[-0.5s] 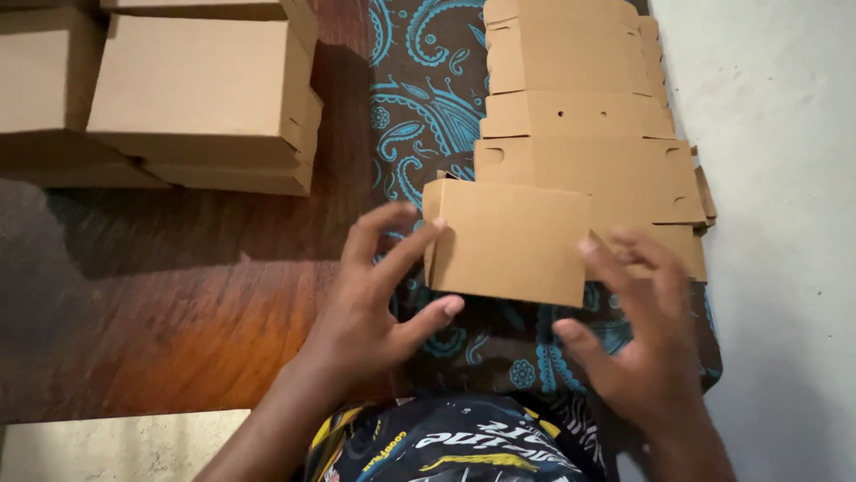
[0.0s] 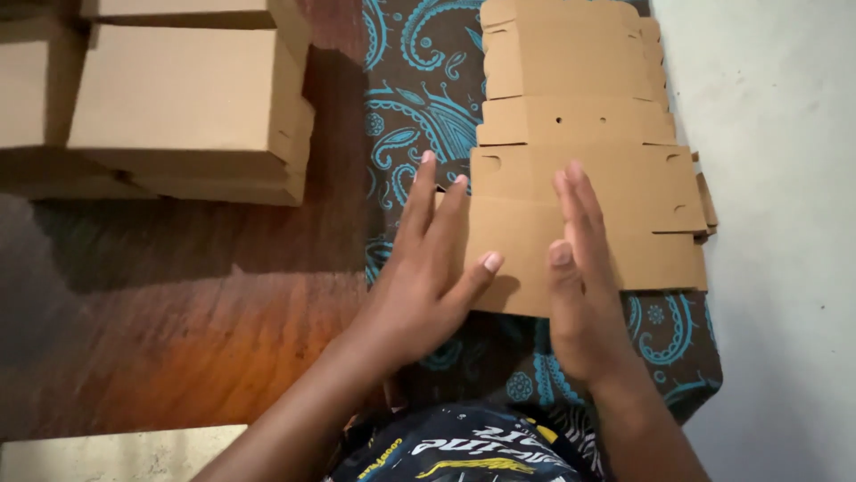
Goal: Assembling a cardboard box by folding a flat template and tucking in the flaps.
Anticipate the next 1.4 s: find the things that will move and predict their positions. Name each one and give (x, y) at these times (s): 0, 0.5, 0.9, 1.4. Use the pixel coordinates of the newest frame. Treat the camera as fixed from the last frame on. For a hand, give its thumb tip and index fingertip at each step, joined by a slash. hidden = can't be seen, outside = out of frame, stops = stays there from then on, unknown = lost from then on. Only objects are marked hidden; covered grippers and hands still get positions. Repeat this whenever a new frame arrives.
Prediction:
folded brown cardboard box: (506, 257) (505, 256) (516, 241) (541, 197)
left hand: (493, 259)/(462, 177) (466, 250)/(460, 184) (522, 306)/(492, 223) (535, 307)/(587, 267)
right hand: (560, 246)/(561, 175) (563, 232)/(572, 191) (588, 248)/(594, 178) (641, 214)/(630, 132)

